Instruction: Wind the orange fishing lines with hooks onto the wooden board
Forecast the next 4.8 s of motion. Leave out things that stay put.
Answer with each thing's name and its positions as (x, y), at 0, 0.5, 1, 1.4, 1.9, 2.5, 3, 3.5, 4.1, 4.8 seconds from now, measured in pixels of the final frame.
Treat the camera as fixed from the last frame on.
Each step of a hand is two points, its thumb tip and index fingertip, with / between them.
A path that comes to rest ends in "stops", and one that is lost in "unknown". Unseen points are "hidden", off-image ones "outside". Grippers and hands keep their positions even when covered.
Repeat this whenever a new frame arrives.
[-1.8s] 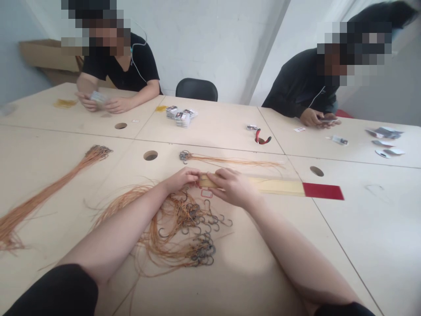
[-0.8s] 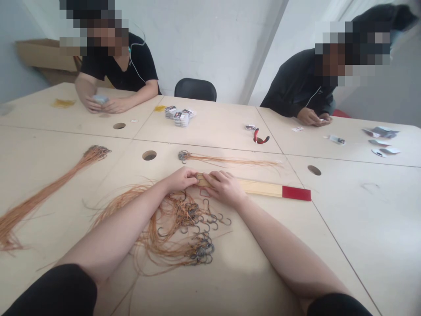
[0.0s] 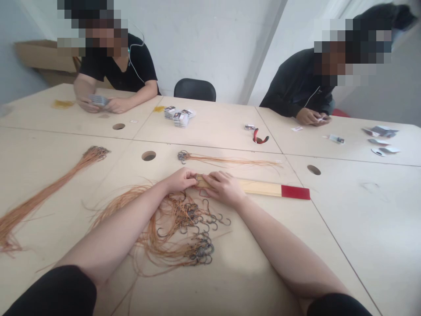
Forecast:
wooden board with red end: (252, 187) (252, 186) (253, 187) (269, 193) (262, 187) (267, 186) (279, 188) (268, 187) (259, 188) (253, 191)
left hand: (198, 184)/(200, 187) (199, 184)/(200, 186) (199, 183)/(199, 187) (201, 181)/(202, 184) (201, 182)/(202, 184) (201, 183)/(202, 184) (201, 184)/(203, 184) (200, 192)/(206, 189) stops
right hand: (206, 190)/(203, 177) (206, 190)/(203, 175) (205, 191)/(202, 176) (212, 188)/(208, 179) (225, 191)/(215, 172) (217, 195)/(210, 178) (216, 197)/(208, 184) (211, 198)/(205, 185) stops

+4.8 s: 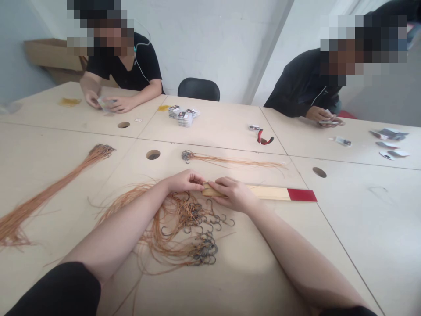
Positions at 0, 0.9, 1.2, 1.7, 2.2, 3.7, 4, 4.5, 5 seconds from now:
wooden board with red end: (258, 192) (259, 192) (259, 193) (258, 190) (259, 190) (261, 196) (265, 198) (263, 195) (263, 191)

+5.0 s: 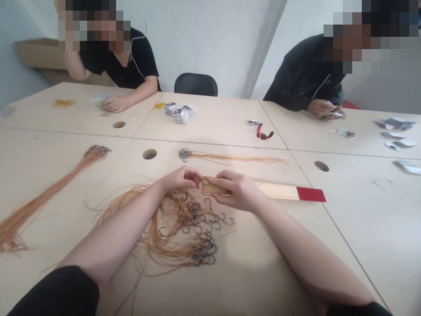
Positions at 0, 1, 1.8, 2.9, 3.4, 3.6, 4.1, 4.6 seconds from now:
wooden board with red end: (262, 190) (271, 187) (268, 189) stops
left hand: (197, 188)/(204, 183) (177, 159)/(189, 159) (205, 187)/(209, 177) (206, 186)/(209, 178) (206, 184)/(209, 178) (207, 181)/(208, 179) (206, 177)/(207, 168) (207, 180)/(207, 173)
right hand: (218, 195)/(208, 179) (225, 184)/(218, 169) (213, 188)/(211, 183) (216, 187)/(210, 185) (217, 186)/(208, 178) stops

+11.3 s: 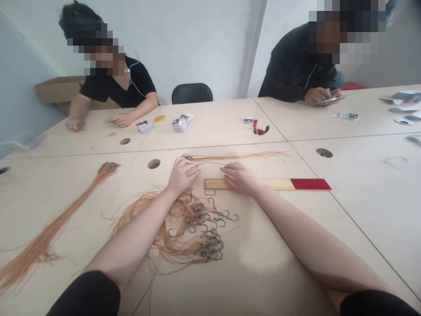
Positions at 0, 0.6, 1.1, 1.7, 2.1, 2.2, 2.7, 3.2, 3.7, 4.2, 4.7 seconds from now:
fishing hook with orange line: (209, 163) (223, 158) (229, 157) hidden hidden hidden hidden hidden hidden hidden hidden
left hand: (199, 171)/(199, 165) (193, 166)/(191, 162) (188, 164)/(186, 160) (191, 168)/(190, 166) (196, 172)/(197, 169) (199, 175)/(201, 173) (205, 182)/(210, 178) (205, 192)/(211, 180) stops
right hand: (227, 176)/(219, 171) (256, 159)/(251, 158) (273, 153)/(272, 147) (234, 177)/(231, 171) (215, 203)/(220, 204) (218, 202)/(220, 205) (214, 203)/(219, 202) (213, 216)/(220, 206) (215, 208)/(221, 208) (224, 202)/(222, 203) (217, 216)/(223, 208)

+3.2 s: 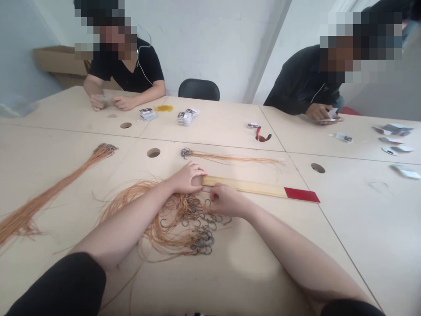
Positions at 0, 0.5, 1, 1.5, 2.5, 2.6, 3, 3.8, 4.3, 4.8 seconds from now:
fishing hook with orange line: hidden hidden (213, 212) (211, 212) (211, 216) (212, 216) (213, 210) (211, 216) (208, 218) (226, 226)
right hand: (207, 212)/(216, 203) (210, 204)/(216, 205) (221, 199)/(218, 200) (211, 212)/(219, 205) (219, 216)/(218, 215) (222, 221)/(220, 218) (221, 207)/(219, 206) (215, 211)/(217, 212) (214, 218)/(212, 217) (245, 237)/(239, 247)

